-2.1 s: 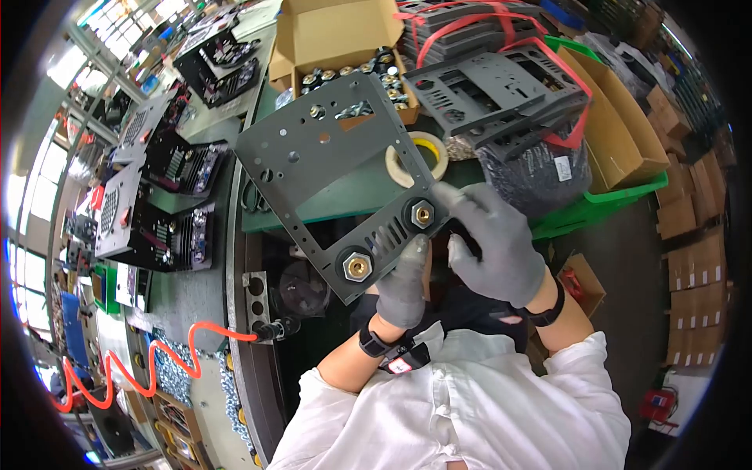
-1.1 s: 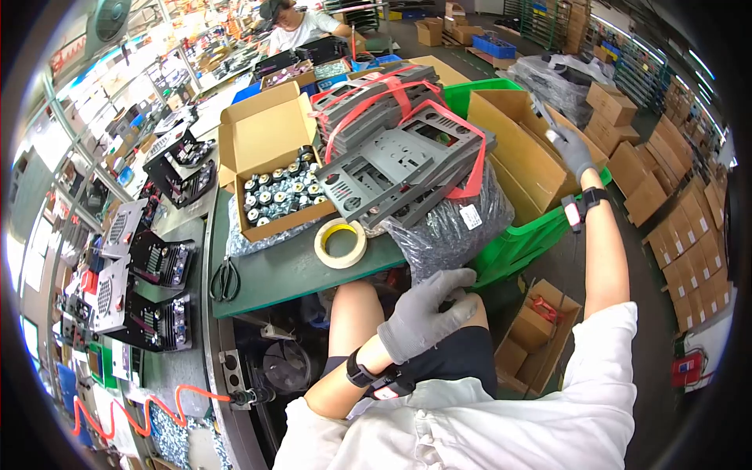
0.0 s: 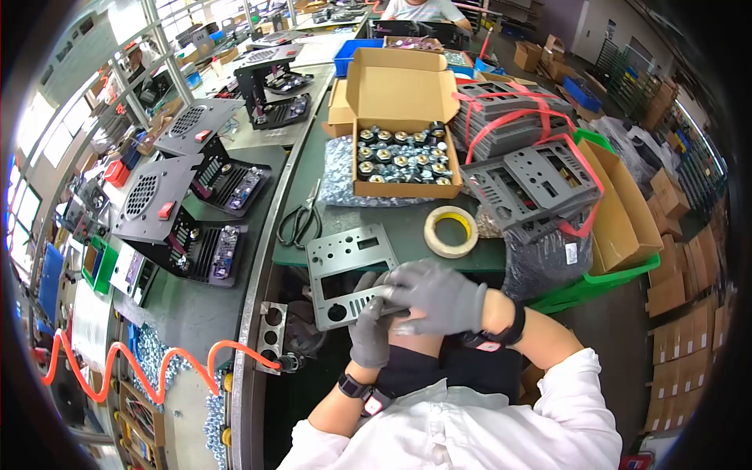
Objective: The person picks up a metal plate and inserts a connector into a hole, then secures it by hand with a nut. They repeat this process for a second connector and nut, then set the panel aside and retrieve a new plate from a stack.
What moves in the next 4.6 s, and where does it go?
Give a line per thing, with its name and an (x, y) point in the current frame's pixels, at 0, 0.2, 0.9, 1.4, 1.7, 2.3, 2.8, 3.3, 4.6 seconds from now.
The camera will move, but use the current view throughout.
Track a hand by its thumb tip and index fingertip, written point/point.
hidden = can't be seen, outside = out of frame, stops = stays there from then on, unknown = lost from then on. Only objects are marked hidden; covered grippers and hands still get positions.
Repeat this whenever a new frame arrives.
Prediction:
grey metal panel with cut-outs: (353, 274) (370, 265) (384, 247) (375, 245) stops
left hand: (375, 302)/(375, 273) (381, 297)/(386, 277) (400, 284)/(415, 284) (373, 294)/(392, 288) (379, 298)/(394, 300) (378, 306)/(388, 303) (374, 303)/(385, 303) (382, 303)/(392, 302) (404, 291)/(385, 266)
right hand: (400, 309)/(385, 284) (407, 181)/(416, 167) (386, 187)/(414, 153) (402, 192)/(413, 178) (400, 193)/(413, 147) (396, 178)/(394, 175) (402, 188)/(400, 182) (391, 170)/(388, 148) (425, 245)/(398, 245)

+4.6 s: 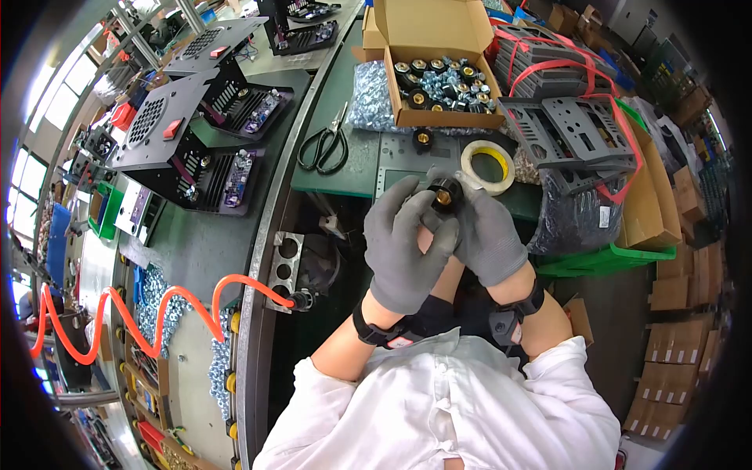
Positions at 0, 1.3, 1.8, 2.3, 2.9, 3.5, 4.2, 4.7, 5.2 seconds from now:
black connector with brass core: (444, 197) (405, 183) (387, 185) (388, 190) (374, 210) (372, 216) (396, 206) (412, 220) (413, 217)
silver hex nut with black collar: hidden (409, 178) (393, 179) (395, 185) (380, 206) (381, 211) (417, 192) (434, 202) (430, 206)
left hand: (442, 224)/(426, 191) (370, 185)/(395, 175) (361, 186)/(387, 178) (369, 193)/(393, 186) (353, 212)/(377, 205) (349, 216)/(376, 208) (377, 214)/(395, 203) (383, 221)/(407, 211) (388, 225)/(411, 212)
right hand: (470, 174)/(439, 171) (411, 183)/(416, 143) (423, 175)/(428, 147) (401, 198)/(404, 180) (385, 226)/(388, 203) (390, 228)/(385, 204) (412, 200)/(417, 192) (433, 211)/(437, 202) (429, 220)/(436, 205)

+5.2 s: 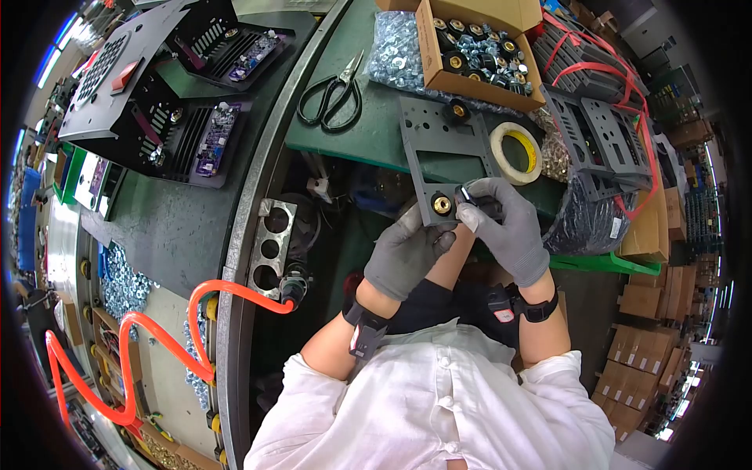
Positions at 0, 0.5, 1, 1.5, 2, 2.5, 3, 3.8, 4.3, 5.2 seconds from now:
grey metal panel with cut-outs: (450, 161) (448, 161) (445, 163) (443, 163) (442, 165) (443, 165) (445, 165) (438, 163) (433, 156) (439, 102)
black connector with brass core: (442, 204) (438, 201) (436, 207) (437, 208) (440, 210) (441, 210) (443, 210) (438, 206) (417, 196) (440, 118)
black connector with brass core: (457, 112) (457, 112) (457, 112) (457, 112) (457, 112) (457, 112) (457, 112) (457, 112) (457, 112) (495, 198)
silver hex nut with black collar: (465, 195) (459, 198) (437, 203) (438, 204) (441, 208) (443, 208) (445, 207) (439, 205) (417, 195) (440, 117)
left hand: (413, 211)/(437, 196) (410, 213)/(431, 196) (415, 220)/(436, 203) (409, 220)/(434, 207) (418, 225)/(438, 209) (421, 227)/(440, 210) (426, 229)/(443, 214) (422, 224)/(439, 205) (399, 206)/(420, 194) (477, 211)/(498, 187)
right hand: (464, 212)/(471, 194) (458, 217)/(466, 195) (448, 216)/(444, 193) (447, 212)/(433, 193) (453, 216)/(435, 197) (445, 215)/(446, 198) (441, 215)/(447, 201) (474, 225)/(459, 214) (459, 207)/(445, 181) (517, 216)/(513, 148)

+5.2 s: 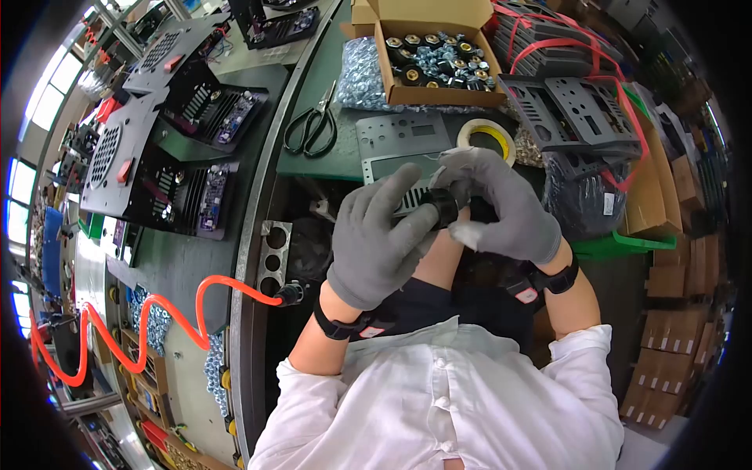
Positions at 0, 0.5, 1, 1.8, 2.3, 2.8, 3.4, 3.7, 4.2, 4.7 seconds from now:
grey metal panel with cut-outs: (405, 162) (405, 162) (405, 162) (405, 162) (405, 162) (420, 106) (422, 110) (425, 112) (422, 110) (418, 107)
black connector with brass core: (393, 137) (393, 89) (393, 89) (393, 89) (393, 89) (394, 114) (394, 118) (398, 122) (405, 127) (409, 129)
black connector with brass core: (439, 208) (486, 156) (456, 86) (441, 64) (445, 84) (446, 113) (443, 113) (448, 116) (454, 111) (469, 105)
silver hex nut with black collar: (392, 136) (393, 87) (393, 87) (393, 87) (393, 87) (394, 113) (394, 116) (398, 121) (406, 126) (411, 128)
silver hex nut with black collar: hidden hidden hidden (445, 65) (454, 88) (447, 117) (447, 128) (449, 111) (457, 111) (472, 108)
left hand: (425, 223)/(431, 200) (479, 192)/(477, 159) (416, 80)/(434, 83) (419, 68)/(443, 64) (428, 95)/(449, 94) (438, 133)/(448, 122) (429, 129)/(448, 129) (438, 137)/(454, 137) (450, 145)/(457, 138) (463, 143)/(471, 134)
right hand: (458, 223)/(443, 160) (474, 128)/(461, 144) (466, 83)/(459, 64) (460, 69)/(456, 58) (455, 104)/(461, 84) (446, 133)/(455, 117) (448, 143)/(455, 125) (456, 123)/(460, 109) (461, 123)/(457, 101) (472, 119)/(476, 98)

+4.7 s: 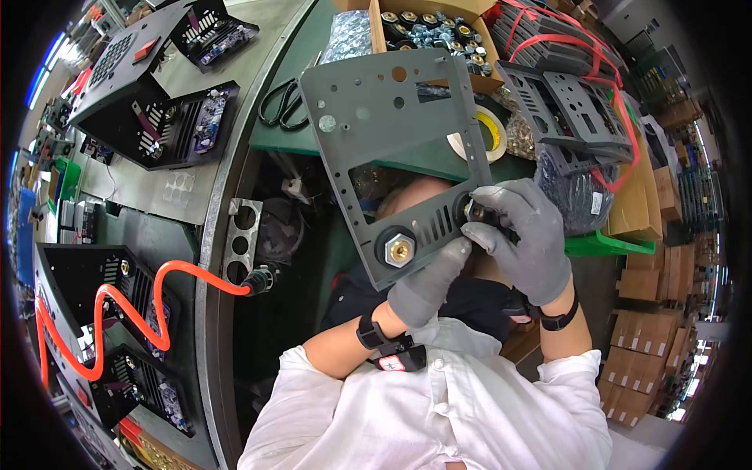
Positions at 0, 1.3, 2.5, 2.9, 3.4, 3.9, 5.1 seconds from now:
grey metal panel with cut-outs: (397, 170) (409, 168) (404, 167) (381, 154) (399, 139) (654, 167) hidden
grey metal panel with cut-outs: (565, 108) (565, 108) (565, 108) (565, 108) (565, 108) (565, 108) (452, 141)
black connector with brass core: (397, 248) (419, 240) (429, 249) (421, 256) (452, 254) (670, 181) hidden
black connector with brass core: (474, 210) (491, 217) (500, 211) (492, 206) (519, 212) hidden hidden
silver hex nut with black collar: (399, 249) (421, 241) (433, 251) (423, 258) (455, 256) (670, 181) hidden
silver hex nut with black collar: (476, 210) (497, 218) (505, 210) (494, 206) (520, 212) hidden hidden
left hand: (460, 246)/(468, 227) (474, 247)/(478, 222) (491, 247)/(489, 221) (491, 243)/(483, 214) (499, 246)/(502, 225) (604, 273)/(591, 223) (382, 168)/(396, 168)
right hand: (474, 225)/(482, 196) (509, 229)/(500, 197) (500, 220)/(513, 197) (529, 236)/(526, 214) (533, 265)/(547, 224) (650, 205)/(668, 193) (553, 146)/(564, 122)

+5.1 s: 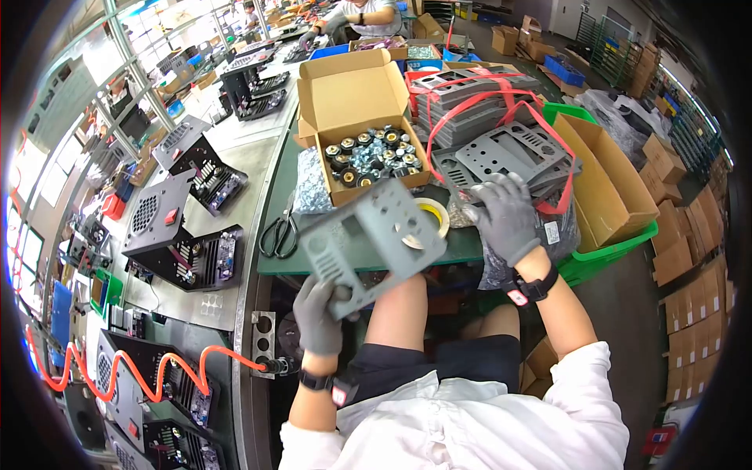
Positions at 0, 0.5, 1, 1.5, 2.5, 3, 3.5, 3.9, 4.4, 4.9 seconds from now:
grey metal panel with cut-outs: (371, 247) (363, 262) (359, 247) stops
black connector with brass core: hidden hidden (361, 168) (346, 255) (332, 269) (332, 263) (325, 266) (326, 276) (314, 295) (348, 285)
silver hex nut with black collar: hidden hidden hidden hidden (335, 267) (336, 260) (327, 262) (329, 271) (319, 292) (343, 271)
left hand: (327, 279)/(342, 275) (374, 296)/(389, 291) (378, 299)/(389, 295) (358, 284)/(344, 261) (313, 272)/(338, 263) (308, 268)/(329, 257) (307, 269)/(328, 257) (308, 279)/(329, 269) (299, 298)/(317, 289) (329, 292)/(345, 282)
right hand: (474, 211)/(475, 186) (375, 166)/(378, 154) (357, 167)/(353, 157) (369, 242)/(358, 237) (353, 261)/(344, 243) (362, 242)/(365, 211) (362, 246)/(363, 227) (341, 272)/(333, 263) (323, 306)/(323, 289) (343, 279)/(348, 267)

